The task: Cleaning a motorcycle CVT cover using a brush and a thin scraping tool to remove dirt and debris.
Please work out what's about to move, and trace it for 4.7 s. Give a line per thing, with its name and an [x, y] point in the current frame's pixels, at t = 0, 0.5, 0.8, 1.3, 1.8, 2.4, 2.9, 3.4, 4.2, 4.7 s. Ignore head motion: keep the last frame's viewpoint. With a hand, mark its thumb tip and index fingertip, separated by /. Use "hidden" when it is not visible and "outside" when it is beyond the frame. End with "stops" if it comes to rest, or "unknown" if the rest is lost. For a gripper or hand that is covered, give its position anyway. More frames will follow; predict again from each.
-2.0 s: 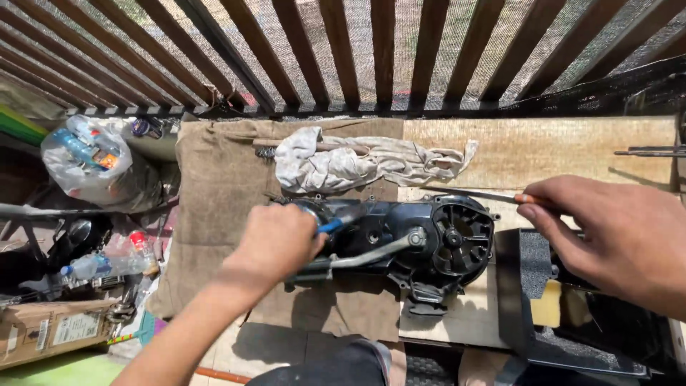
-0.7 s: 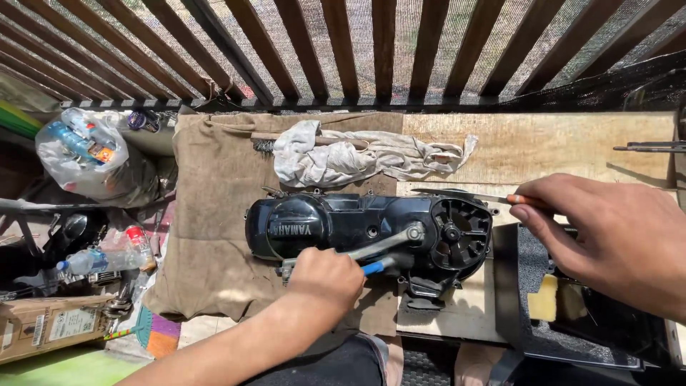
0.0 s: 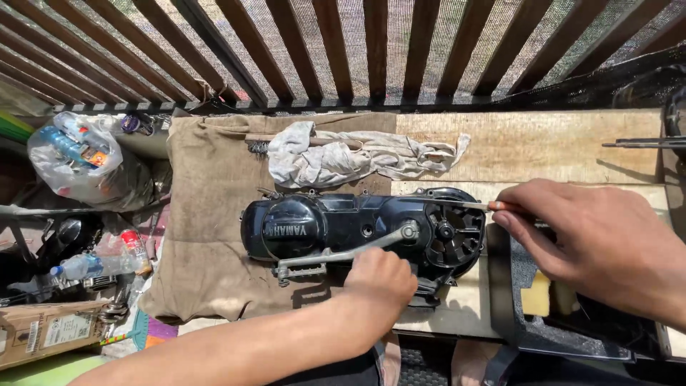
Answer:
blue-handled paintbrush: [412, 272] [428, 283] [427, 283] [414, 280] [427, 282] [398, 217] [337, 174] [333, 192] [338, 195] [341, 195]
thin scraping knife with orange-brown handle: [477, 205] [482, 203] [489, 206] [485, 211] [476, 220] [504, 215] [495, 198] [490, 199] [476, 168] [486, 162]
left hand: [390, 297]/[393, 292] [417, 305]/[390, 305] [405, 306]/[402, 302] [398, 302]/[397, 302] [406, 294]/[397, 294] [396, 249]/[367, 271] [328, 201]/[321, 211] [325, 216]/[314, 228] stops
right hand: [499, 224]/[506, 205] [501, 225]/[508, 202] [506, 226]/[513, 203] [500, 241]/[503, 213] [490, 245]/[494, 219] [530, 231]/[533, 217] [518, 220]/[504, 204] [495, 200]/[502, 205] [493, 159]/[472, 165] [506, 156]/[477, 160]

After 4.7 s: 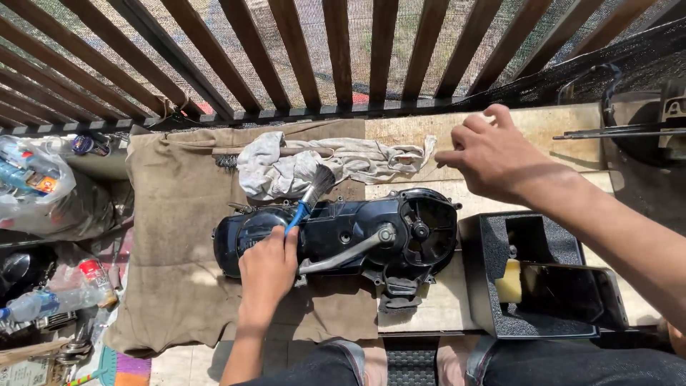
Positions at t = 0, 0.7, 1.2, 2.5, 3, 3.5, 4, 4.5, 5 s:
right hand: [456, 159]/[431, 164] [450, 219]/[439, 198] [448, 225]/[443, 212] [420, 206]/[421, 206] [430, 210]/[432, 210] [445, 218]/[439, 210] [452, 211]/[444, 200] [451, 211]/[443, 197] [455, 206]/[448, 190]

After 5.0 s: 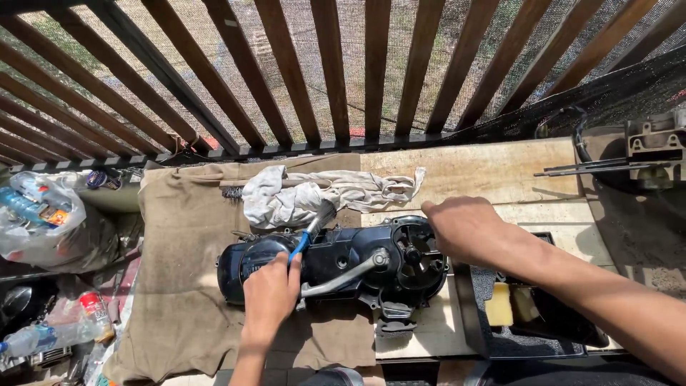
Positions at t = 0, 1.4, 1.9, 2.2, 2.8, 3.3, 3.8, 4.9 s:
thin scraping knife with orange-brown handle: hidden hidden [441, 220] [437, 223] [429, 224] stops
right hand: [446, 227]/[439, 212] [442, 234]/[430, 227] [460, 214]/[450, 215] [457, 217]/[443, 215] [452, 223]/[441, 212] [446, 216]/[439, 209] [448, 217]/[443, 209] [439, 224]/[438, 216]

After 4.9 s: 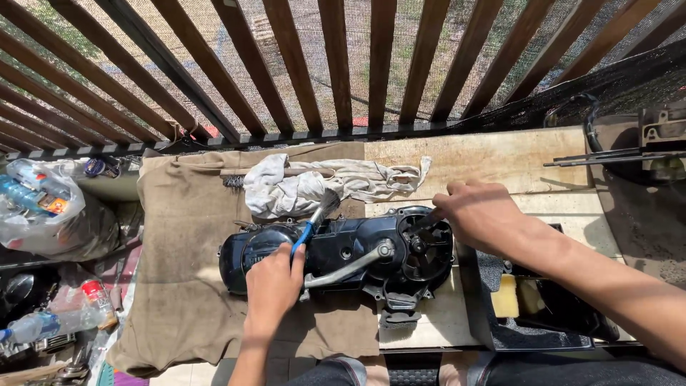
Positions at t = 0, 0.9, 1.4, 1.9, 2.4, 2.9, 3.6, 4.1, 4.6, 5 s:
thin scraping knife with orange-brown handle: [433, 218] [444, 220] [441, 218] [441, 218] [443, 220] [440, 218] [426, 218] [464, 177] [445, 209] [438, 210]
right hand: [446, 215]/[446, 206] [456, 210]/[457, 207] [461, 213]/[461, 209] [459, 209]/[457, 205] [461, 217]/[453, 216] [454, 213]/[451, 214] [447, 206]/[439, 213] [485, 162]/[475, 168] [466, 197]/[461, 199] [456, 195]/[452, 200]

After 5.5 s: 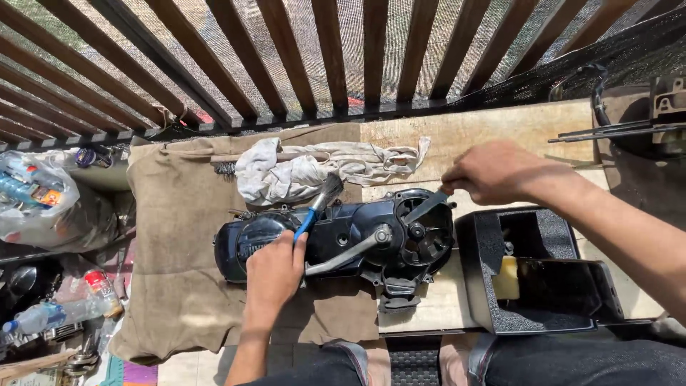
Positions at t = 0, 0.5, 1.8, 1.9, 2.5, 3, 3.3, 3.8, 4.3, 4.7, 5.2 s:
thin scraping knife with orange-brown handle: [438, 197] [444, 206] [432, 228] [432, 229] [447, 225] [432, 231] stops
right hand: [451, 189]/[444, 191] [463, 189]/[453, 194] [452, 226]/[452, 216] [452, 223]/[449, 208] [480, 223]/[474, 218] [468, 241]/[459, 230] [473, 234]/[472, 232] [462, 239]/[458, 232] [461, 239]/[457, 231] [475, 241]/[460, 230] [462, 235]/[450, 225]

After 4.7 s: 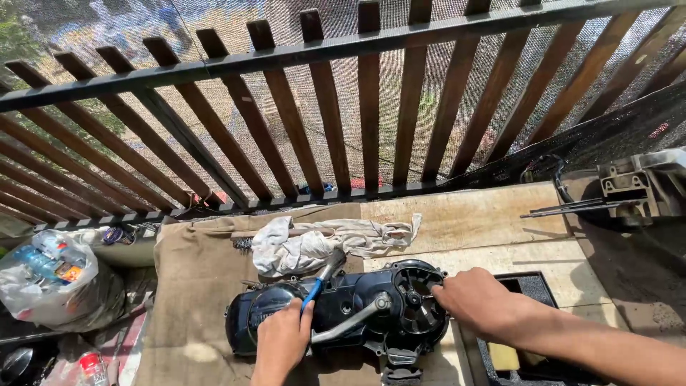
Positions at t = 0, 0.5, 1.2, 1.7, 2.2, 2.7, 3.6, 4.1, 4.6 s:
blue-handled paintbrush: [319, 282] [318, 281] [318, 284] [317, 285] [312, 290] [288, 304] [285, 285] [284, 275] [237, 289]
left hand: [310, 304]/[299, 315] [310, 304]/[300, 312] [309, 306]/[299, 316] [307, 307]/[296, 317] [300, 305]/[296, 315] [292, 346]/[264, 322] [266, 281]/[263, 285] [272, 277]/[267, 279] [232, 291]/[217, 294]
right hand: [470, 307]/[455, 296] [456, 301]/[445, 292] [463, 304]/[455, 295] [462, 305]/[456, 296] [463, 304]/[453, 294] [460, 302]/[456, 294] [468, 305]/[454, 291] [466, 301]/[453, 287] [468, 307]/[454, 291]

